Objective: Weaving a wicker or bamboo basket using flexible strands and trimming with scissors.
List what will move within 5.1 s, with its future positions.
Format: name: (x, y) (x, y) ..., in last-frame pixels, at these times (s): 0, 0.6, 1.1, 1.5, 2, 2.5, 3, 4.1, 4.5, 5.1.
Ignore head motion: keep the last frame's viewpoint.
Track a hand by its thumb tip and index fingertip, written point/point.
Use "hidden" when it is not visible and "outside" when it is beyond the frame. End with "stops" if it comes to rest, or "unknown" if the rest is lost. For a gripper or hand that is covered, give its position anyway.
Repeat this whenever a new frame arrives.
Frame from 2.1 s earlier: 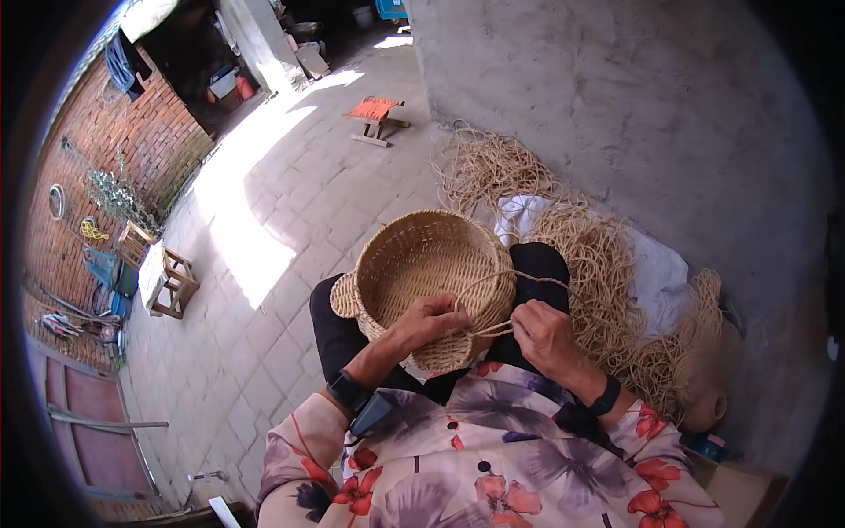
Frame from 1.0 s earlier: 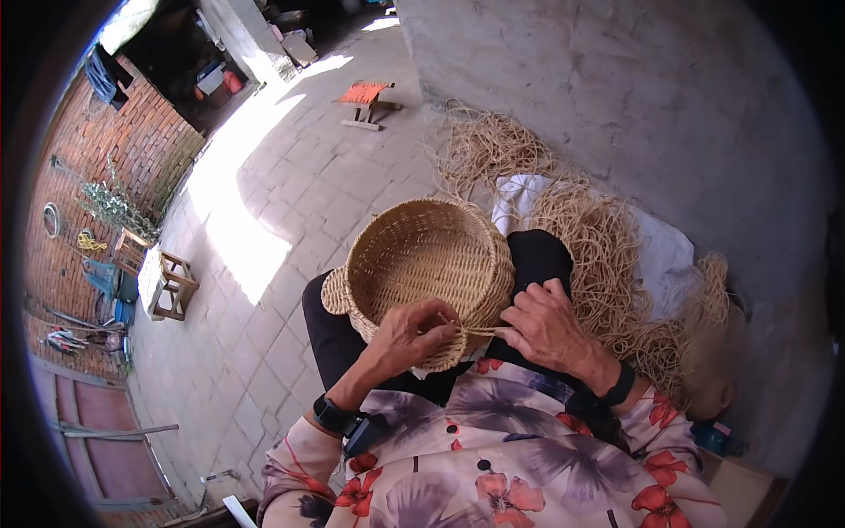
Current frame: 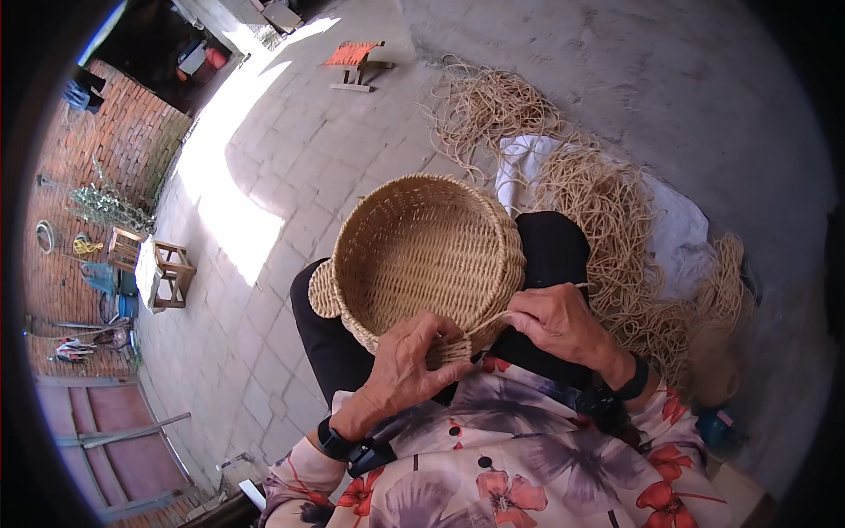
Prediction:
tan weaving strand: (495, 319) (489, 326) (426, 310) (417, 304) (465, 326) (455, 327) (460, 329) (460, 328) (445, 346) (553, 314)
left hand: (466, 367)/(451, 337) (469, 371)/(461, 335) (427, 334)/(419, 326) (415, 311)/(410, 311) (447, 402)/(466, 383) (444, 409)/(483, 372) (441, 366)/(465, 367) (441, 399)/(460, 387) (437, 408)/(463, 387) (412, 413)/(449, 378)
right hand: (507, 321)/(520, 319) (509, 323)/(509, 317) (433, 316)/(420, 301) (436, 314)/(424, 301) (475, 324)/(466, 320) (462, 325)/(463, 319) (470, 330)/(463, 323) (470, 322)/(470, 316) (452, 345)/(454, 337) (451, 344)/(448, 341)

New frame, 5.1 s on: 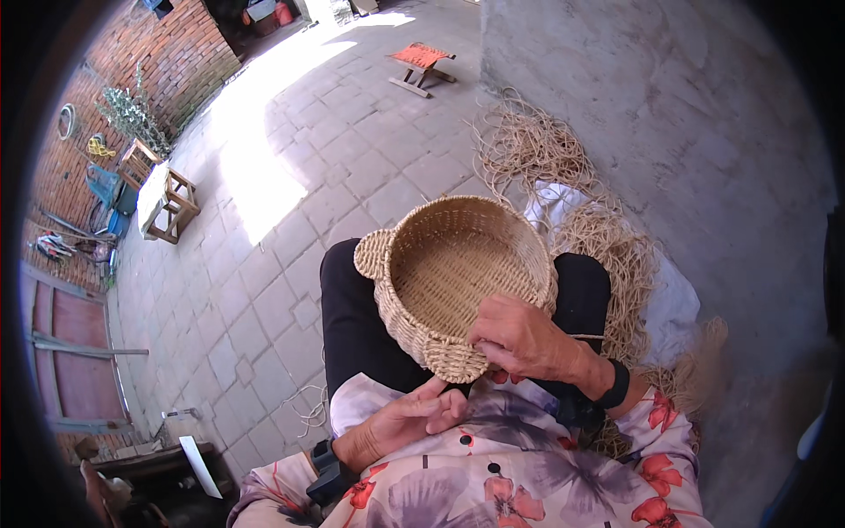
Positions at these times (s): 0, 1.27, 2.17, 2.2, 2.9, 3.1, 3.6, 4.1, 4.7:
round woven basket with ears: (463, 281) (457, 280) (448, 296) (448, 297) (454, 290) (456, 288) (455, 283) (462, 281) (468, 272)
tan weaving strand: (581, 337) (572, 343) hidden hidden (589, 331) (582, 328) (509, 300) (583, 339) (577, 338)
left hand: (435, 402)/(468, 378) (427, 388)/(461, 393) (441, 336)/(447, 313) (447, 339)/(452, 312) (447, 374)/(467, 340) (436, 378)/(464, 339) (431, 360)/(457, 333) (418, 374)/(451, 355) (405, 380)/(456, 368)
right hand: (483, 345)/(482, 342) (494, 357)/(479, 350) (489, 303)/(490, 279) (489, 304)/(489, 280) (490, 340)/(485, 305) (483, 349)/(482, 308) (515, 298)/(514, 291) (495, 350)/(500, 340) (487, 357)/(481, 345)

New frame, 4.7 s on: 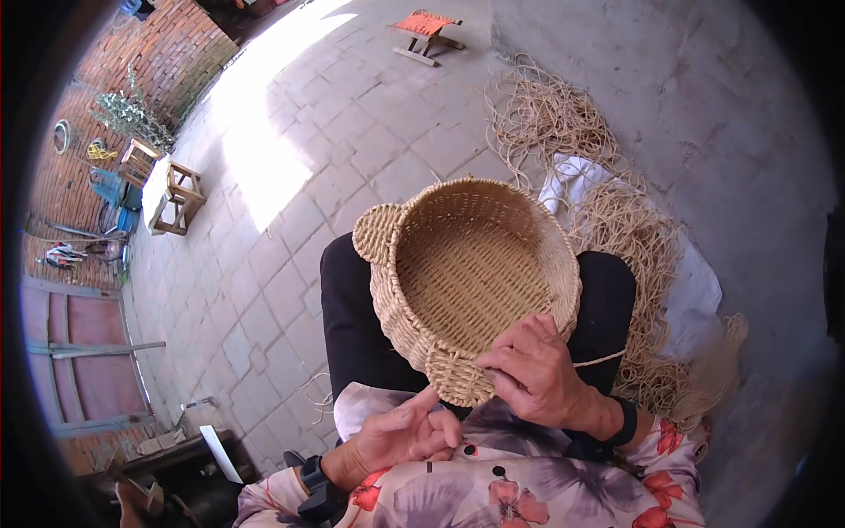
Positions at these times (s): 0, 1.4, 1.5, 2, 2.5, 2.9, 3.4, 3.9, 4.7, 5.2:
round woven basket with ears: (475, 280) (456, 283) (454, 287) (452, 276) (457, 280) (478, 282) (491, 289) (471, 292) (496, 295) (487, 297)
tan weaving strand: (594, 360) hidden hidden hidden hidden (524, 343) (478, 320) (480, 327) (475, 312) (483, 309)
left hand: (404, 405)/(462, 381) (477, 424)/(493, 382) (481, 421)/(496, 374) (452, 343)/(449, 331) (485, 350)/(486, 332) (491, 338)/(492, 330) (472, 317)/(471, 289) (456, 355)/(454, 339) (466, 311)/(463, 304) (469, 334)/(468, 325)
right hand: (495, 375)/(488, 364) (496, 353)/(497, 349) (499, 353)/(503, 349) (524, 337)/(527, 332) (517, 344)/(520, 339) (540, 352)/(546, 338) (487, 346)/(496, 333) (494, 323)/(494, 326) (503, 335)/(498, 323) (479, 288)/(492, 292)

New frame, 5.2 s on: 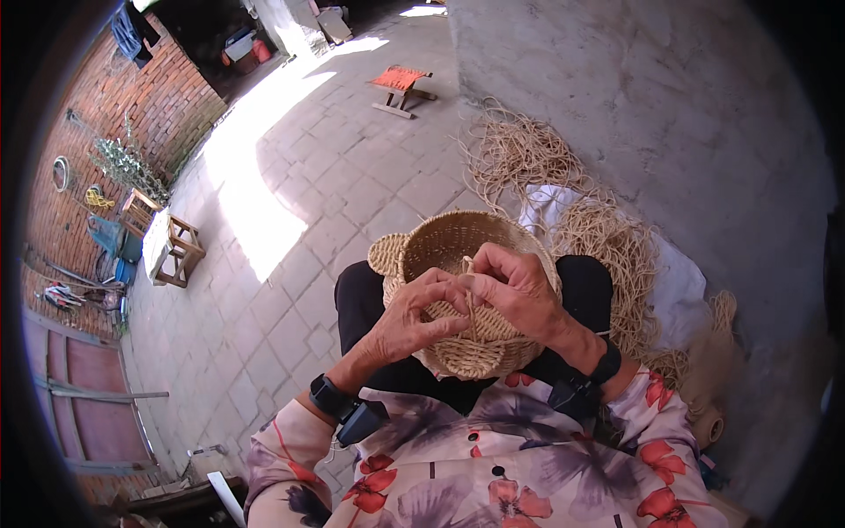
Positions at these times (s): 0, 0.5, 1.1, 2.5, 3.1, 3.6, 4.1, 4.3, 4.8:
tan weaving strand: (470, 301) (493, 310) (365, 307) (350, 320) (389, 353) (411, 342) (487, 233) (502, 251) (533, 238)
left hand: (461, 324)/(460, 319) (478, 341)/(471, 340) (347, 296)/(345, 294) (431, 354)/(435, 349) (379, 330)/(383, 322) (408, 348)/(406, 343) (310, 290)/(306, 286) (321, 275)/(319, 274) (455, 337)/(459, 317)
right hand: (464, 282)/(475, 286) (545, 261)/(549, 246) (535, 255)/(536, 243) (517, 332)/(518, 326) (517, 331)/(518, 325) (469, 341)/(468, 332) (568, 225)/(561, 205) (604, 258)/(605, 243) (444, 299)/(422, 274)

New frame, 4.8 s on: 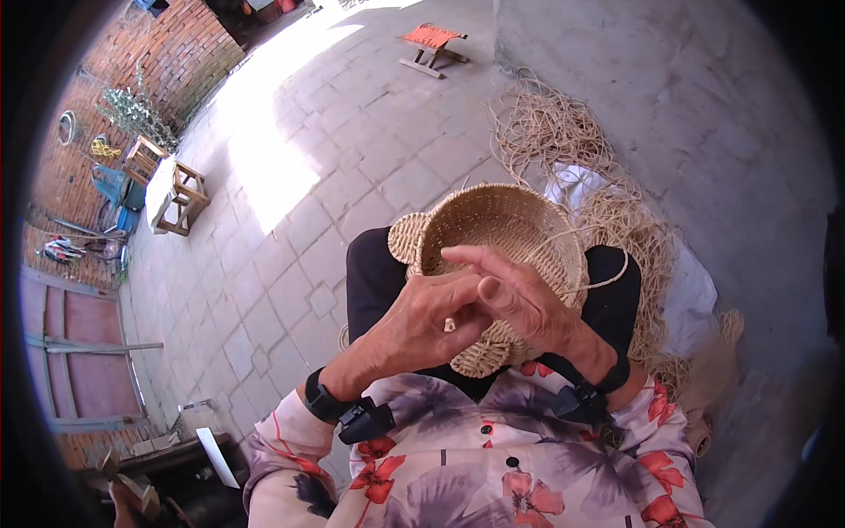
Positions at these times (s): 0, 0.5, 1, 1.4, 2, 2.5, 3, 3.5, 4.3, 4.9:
tan weaving strand: (588, 231) (606, 257) (610, 247) (603, 242) (598, 231) (607, 238) (597, 254) (594, 257) (435, 333) (360, 294)
left hand: (482, 324)/(492, 304) (451, 346)/(452, 330) (448, 354)/(460, 341) (451, 356)/(464, 344) (457, 345)/(458, 330) (454, 336)/(453, 330) (453, 333)/(453, 327) (451, 334)/(449, 329) (412, 326)/(410, 314) (308, 260)/(303, 248)
right hand: (487, 287)/(456, 250) (483, 320)/(474, 303) (466, 326)/(468, 319) (476, 338)/(468, 333) (478, 314)/(480, 307) (463, 318)/(466, 309) (467, 316)/(471, 309) (464, 314)/(467, 306) (537, 279)/(539, 275) (540, 282)/(541, 280)

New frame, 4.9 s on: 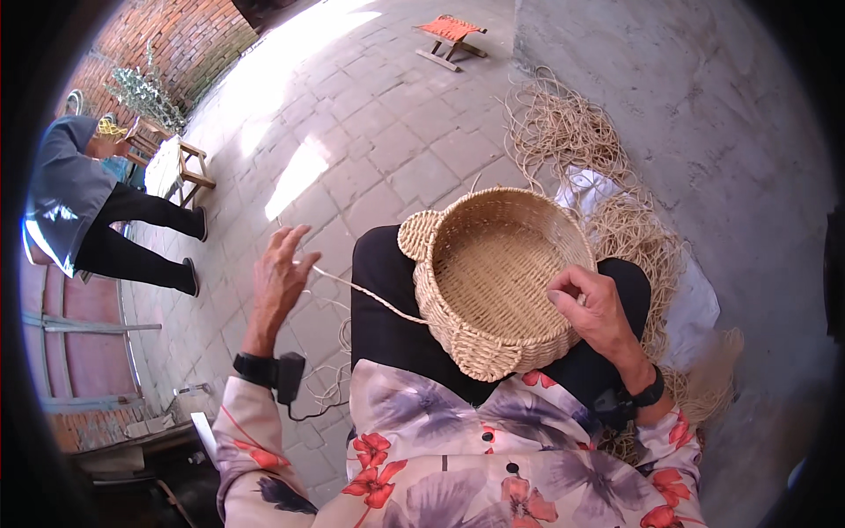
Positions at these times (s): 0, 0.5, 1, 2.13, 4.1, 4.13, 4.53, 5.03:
round woven basket with ears: (503, 280) (509, 276) (504, 275) (473, 277) (483, 281) stops
tan weaving strand: (364, 292) (395, 308) (462, 236) (426, 264) (472, 236) (477, 233) (475, 234) (485, 246)
dark scissors: hidden hidden hidden hidden hidden hidden (645, 268) (574, 318)
left hand: (311, 254)/(307, 241) (386, 310)/(381, 290) (462, 357)/(451, 335) (409, 328)/(396, 332) (454, 312)/(443, 311) (457, 312)/(446, 310) (462, 307)/(453, 305) (458, 313)/(448, 309)
right hand: (554, 293)/(554, 291) (428, 325)/(431, 311) (484, 259)/(475, 285) (625, 333)/(618, 338) (623, 344)/(631, 343) (627, 347)/(635, 347) (634, 277)/(644, 276) (590, 351)/(596, 330)

